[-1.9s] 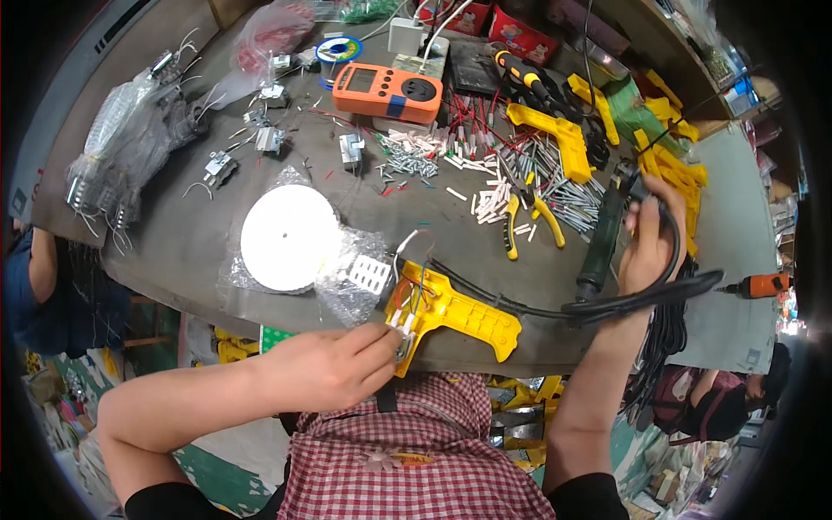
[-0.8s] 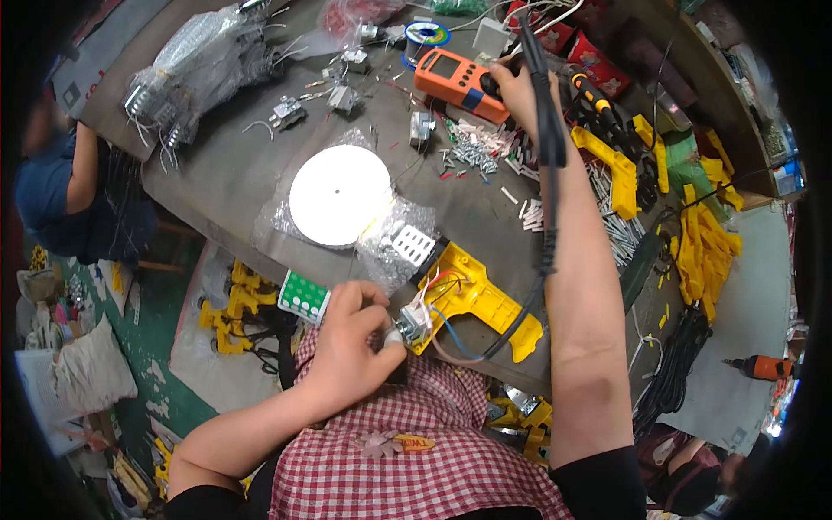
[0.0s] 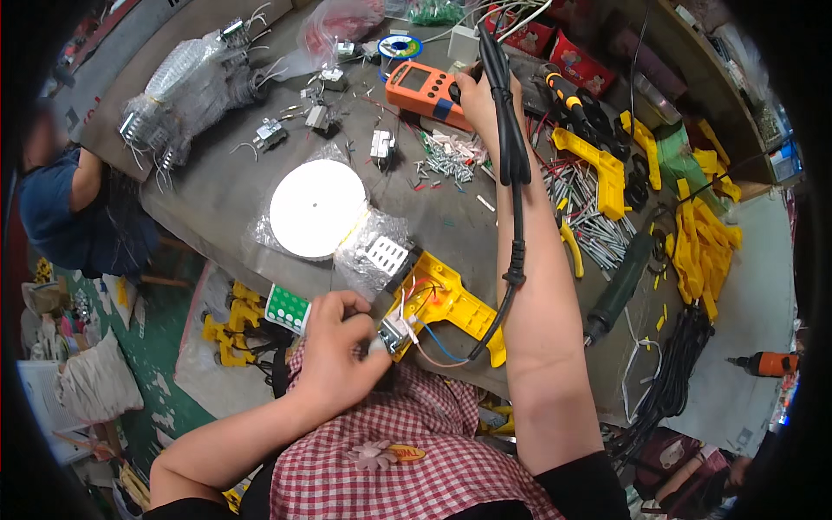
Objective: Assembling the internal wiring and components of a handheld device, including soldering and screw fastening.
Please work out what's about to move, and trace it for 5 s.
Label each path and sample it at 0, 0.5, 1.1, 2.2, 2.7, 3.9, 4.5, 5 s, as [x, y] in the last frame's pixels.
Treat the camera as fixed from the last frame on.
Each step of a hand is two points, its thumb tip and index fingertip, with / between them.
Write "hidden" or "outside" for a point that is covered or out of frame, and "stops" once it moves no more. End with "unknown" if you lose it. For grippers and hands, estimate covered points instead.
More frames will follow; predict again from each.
yellow handheld device with round bubble-wrapped heating plate: [404, 265] [401, 272] [410, 274] [380, 267] [372, 271] [378, 274] [383, 273] [386, 276]
bundled black power cord: [504, 114] [497, 126] [502, 128] [584, 340] [615, 335] [612, 349] [603, 348] [603, 342]
left hand: [374, 349]/[367, 341] [363, 353]/[377, 342] [395, 394]/[439, 392] [453, 353]/[504, 310] [442, 335]/[478, 305] [385, 368]/[416, 343] [389, 343]/[423, 316] [389, 342]/[423, 313]
right hand: [458, 73]/[469, 72] [458, 83]/[468, 79] [458, 89]/[468, 88] [609, 302]/[637, 283] [547, 327]/[560, 299] [505, 309]/[507, 300] [510, 327]/[511, 310] [505, 312]/[508, 299]

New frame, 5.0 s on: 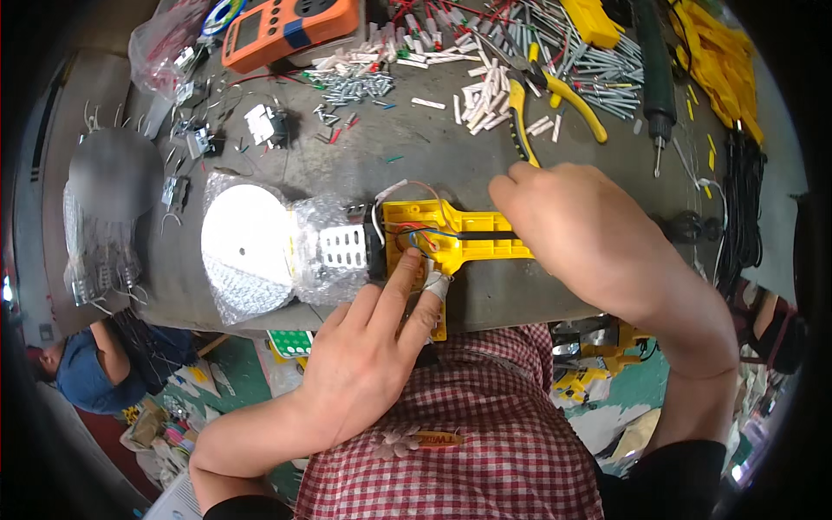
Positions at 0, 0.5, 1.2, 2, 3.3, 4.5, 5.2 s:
yellow handheld device with round bubble-wrapped heating plate: [372, 244] [379, 241] [383, 238] [392, 241] [393, 239] [356, 242] [354, 248]
yellow plastic housing cover: [589, 18] [589, 18] [589, 18] [668, 37] [445, 251] [438, 245] [430, 251]
left hand: [404, 331]/[425, 280] [402, 334]/[410, 289] [406, 332]/[413, 292] [399, 334]/[414, 287] [433, 359]/[397, 257] [441, 230]/[410, 180] [327, 130]/[329, 111]
right hand: [526, 237]/[523, 217] [414, 288]/[403, 259] [457, 278]/[446, 250] unknown

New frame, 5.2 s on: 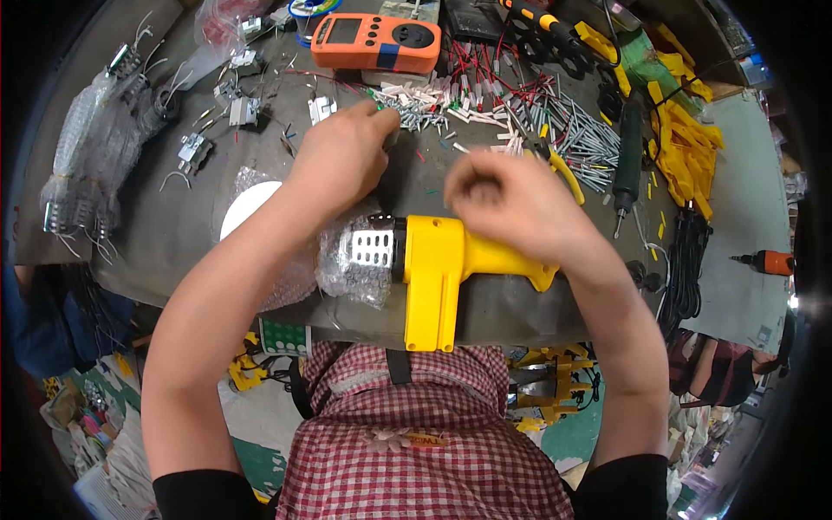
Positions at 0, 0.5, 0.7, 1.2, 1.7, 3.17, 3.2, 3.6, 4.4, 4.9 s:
left hand: [374, 145]/[381, 130] [397, 365]/[401, 348] [403, 367]/[406, 348] [409, 367]/[408, 348] [386, 148]/[402, 133] [511, 260]/[546, 227] [508, 270]/[552, 236] [526, 238]/[560, 201] [461, 218]/[495, 193] [473, 247]/[518, 229]
right hand: [458, 217]/[451, 206] [460, 356]/[457, 336] [469, 245]/[470, 220] [461, 242]/[440, 219] [476, 136]/[473, 131] [582, 229]/[587, 223] [593, 214]/[596, 209] [592, 206]/[597, 195] [500, 324]/[500, 298] [492, 302]/[501, 280]

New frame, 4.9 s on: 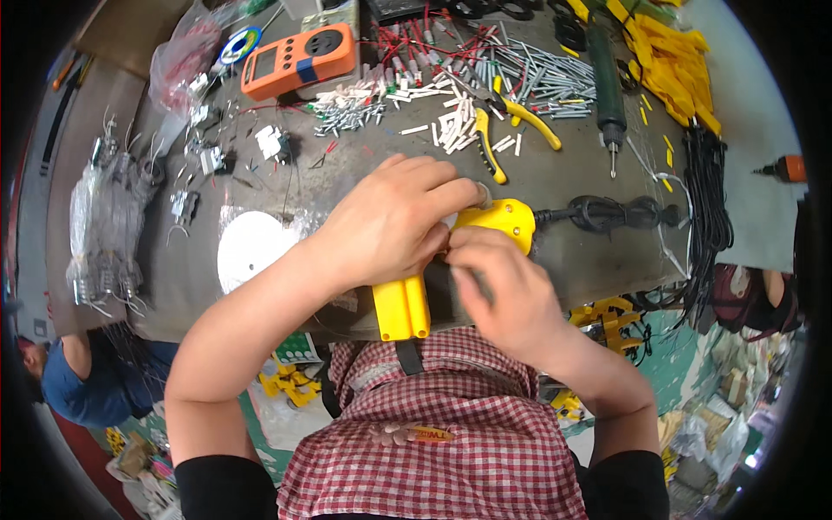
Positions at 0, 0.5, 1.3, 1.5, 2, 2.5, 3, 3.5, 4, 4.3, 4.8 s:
yellow handheld device with round bubble-wrapped heating plate: [361, 253] [355, 252] [351, 251] [340, 257] [372, 262] [376, 270] [380, 266] [381, 264] [413, 225] [422, 223] [389, 235]
yellow plastic housing cover: [416, 260] [414, 254] [413, 257] [398, 271] [438, 266] [444, 272] [451, 269] [450, 265] [475, 223] [482, 220] [474, 226]
dark green electric screwdriver: [606, 84] [606, 84] [606, 84] [606, 84] [638, 89] [677, 236] [684, 236] [650, 277] [702, 323] [608, 390] [577, 397]
left hand: [433, 227]/[471, 196] [436, 236]/[449, 203] [408, 283]/[398, 198] [471, 283]/[493, 190] [477, 268]/[491, 216] [489, 272]/[495, 223] [490, 267]/[496, 224] [490, 267]/[496, 226] [520, 224]/[523, 182] [525, 219]/[517, 173] [461, 271]/[462, 177]
right hand: [463, 278]/[460, 254] [500, 265]/[497, 200] [452, 263]/[447, 218] [454, 260]/[452, 238] [623, 103]/[630, 81] [575, 259]/[635, 132] [637, 259]/[675, 126] [587, 332]/[622, 169] [679, 334]/[736, 167] [550, 444]/[620, 271] [497, 427]/[591, 230]

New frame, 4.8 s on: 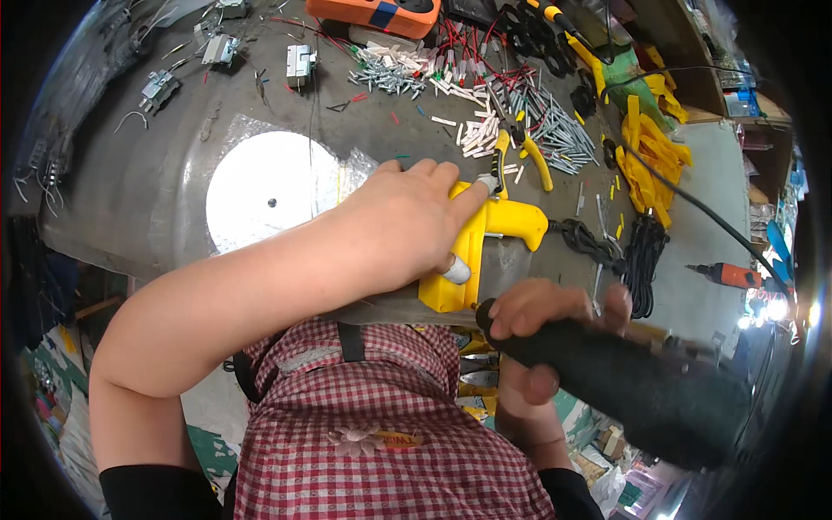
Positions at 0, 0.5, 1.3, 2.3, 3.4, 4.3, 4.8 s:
yellow handheld device with round bubble-wrapped heating plate: [403, 208] [400, 220] [382, 253] [390, 260] [379, 258] [388, 254] [390, 266]
yellow plastic housing cover: [473, 230] [474, 236] [448, 274] stops
dark green electric screwdriver: [618, 377] [565, 412] [653, 340] [587, 272] [587, 304] [574, 297] [565, 302]
long silver screw: hidden [501, 240] hidden [469, 296] [457, 294] [457, 290] hidden
left hand: [445, 268]/[477, 183] [421, 250]/[482, 205] [395, 279]/[460, 250] [367, 296]/[424, 184] [364, 298]/[415, 195] [363, 293]/[427, 192] [361, 297]/[435, 207]
right hand: [538, 411]/[625, 263] [503, 444]/[606, 312] [690, 407]/[709, 257] [623, 271]/[613, 241] [630, 306]/[620, 268] [615, 309]/[610, 273] [614, 308]/[604, 277]

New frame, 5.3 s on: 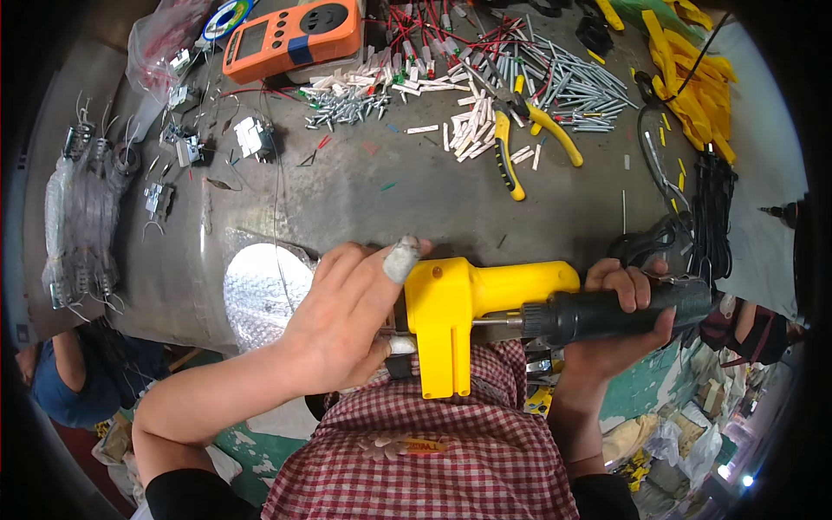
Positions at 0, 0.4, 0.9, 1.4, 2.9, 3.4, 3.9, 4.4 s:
yellow handheld device with round bubble-wrapped heating plate: [394, 304] [383, 306] [381, 312] [382, 313] [411, 302] [406, 302] [359, 303] [319, 312]
yellow plastic housing cover: [455, 299] [446, 310] [442, 316] [442, 317] [470, 316] [463, 313] [435, 302] [392, 317]
dark green electric screwdriver: [614, 313] [619, 267] [629, 277] [618, 261] [536, 381] [620, 405] [727, 141] hidden
left hand: [382, 334]/[416, 239] [376, 347]/[373, 267] [375, 352]/[373, 268] [373, 357]/[375, 274] [408, 335]/[456, 308] [406, 330]/[453, 306] [264, 301]/[247, 234] [524, 308]/[588, 246]
right hand: [670, 309]/[661, 257] [679, 264]/[655, 209] [690, 263]/[670, 210] [678, 239]/[655, 205] outside/[586, 285] [429, 411]/[435, 283] [708, 158]/[729, 157] [640, 104]/[639, 95]

